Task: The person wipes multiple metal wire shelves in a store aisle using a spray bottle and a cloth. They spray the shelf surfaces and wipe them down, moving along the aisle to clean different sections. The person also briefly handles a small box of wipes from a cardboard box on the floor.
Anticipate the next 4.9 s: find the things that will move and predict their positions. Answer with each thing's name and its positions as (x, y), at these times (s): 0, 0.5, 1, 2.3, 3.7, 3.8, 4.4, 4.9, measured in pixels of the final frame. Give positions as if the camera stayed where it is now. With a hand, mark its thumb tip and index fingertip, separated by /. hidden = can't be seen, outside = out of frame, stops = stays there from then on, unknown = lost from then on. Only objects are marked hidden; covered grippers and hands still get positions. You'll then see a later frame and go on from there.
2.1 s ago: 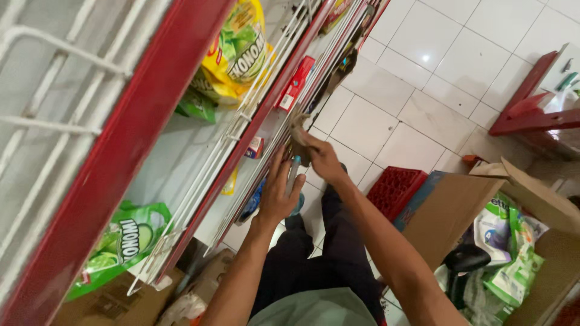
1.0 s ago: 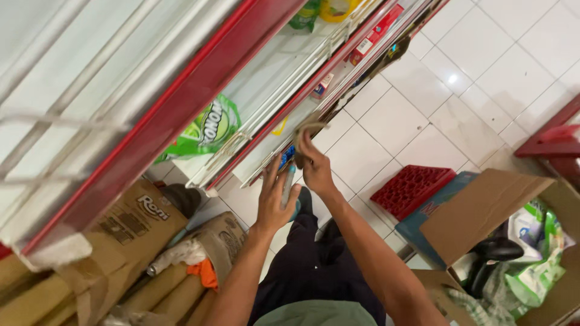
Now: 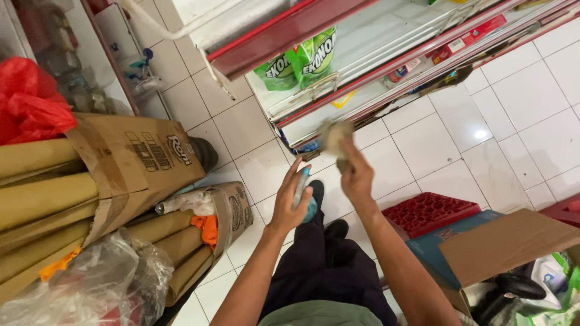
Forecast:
blue spray bottle: (304, 195) (305, 202) (316, 188) (572, 88) outside outside outside outside
brown cleaning cloth: (337, 143) (321, 163) (320, 157) outside outside outside hidden outside
left hand: (310, 186)/(307, 168) (315, 187)/(313, 170) (328, 181)/(323, 159) outside outside outside outside outside
right hand: (353, 165)/(346, 144) (325, 179)/(318, 164) (318, 158)/(311, 153) (563, 65)/(570, 50) outside outside outside outside

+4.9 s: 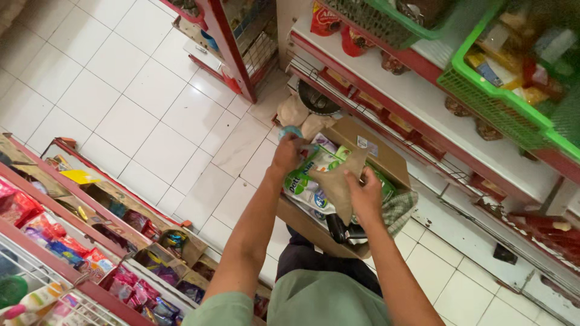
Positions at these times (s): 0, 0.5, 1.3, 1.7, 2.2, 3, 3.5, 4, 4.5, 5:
brown cleaning cloth: (339, 184) (315, 148) (356, 168) stops
green and white Klin refill pouch: (329, 160) (329, 160) (329, 160) (347, 177) (365, 199) (346, 209) (336, 211) (346, 211) (347, 211) (339, 198)
checkered cloth: (398, 210) (398, 210) (397, 207) (407, 210) (427, 226) (427, 226) (413, 217) (423, 191) (415, 192) (391, 228)
left hand: (304, 153)/(310, 142) (284, 165)/(276, 154) (355, 203)/(372, 189) (352, 201)/(367, 189) (373, 210)/(383, 204) (353, 221)/(348, 204) (347, 229)/(343, 200) (357, 230)/(365, 197) (360, 229)/(364, 196) (348, 216)/(343, 183)
right hand: (346, 170)/(348, 169) (326, 164)/(328, 161) (383, 220)/(388, 214) (383, 222)/(388, 216) (414, 219)/(393, 219) (381, 234)/(386, 219) (383, 226)/(396, 223) (372, 216)/(378, 193) (372, 213)/(380, 190) (372, 225)/(380, 208)

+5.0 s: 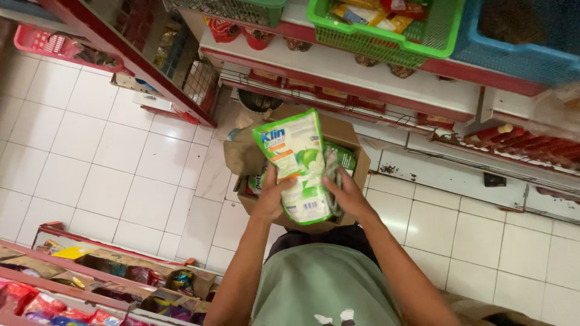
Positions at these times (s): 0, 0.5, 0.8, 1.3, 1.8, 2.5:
green and white Klin refill pouch: (296, 168) (291, 150) (292, 161) (264, 161) (283, 164) (310, 167)
checkered cloth: (333, 177) (311, 163) (315, 157) (320, 179) (323, 148) hidden
left hand: (294, 182)/(282, 153) (300, 179)/(290, 150) (286, 174)/(294, 159) (237, 163)/(255, 149) (287, 172)/(286, 157) (303, 189)/(299, 166)
right hand: (322, 181)/(330, 162) (311, 186)/(311, 163) (302, 188)/(303, 161) (329, 190)/(322, 167) (303, 200)/(314, 165) (325, 189)/(323, 175)

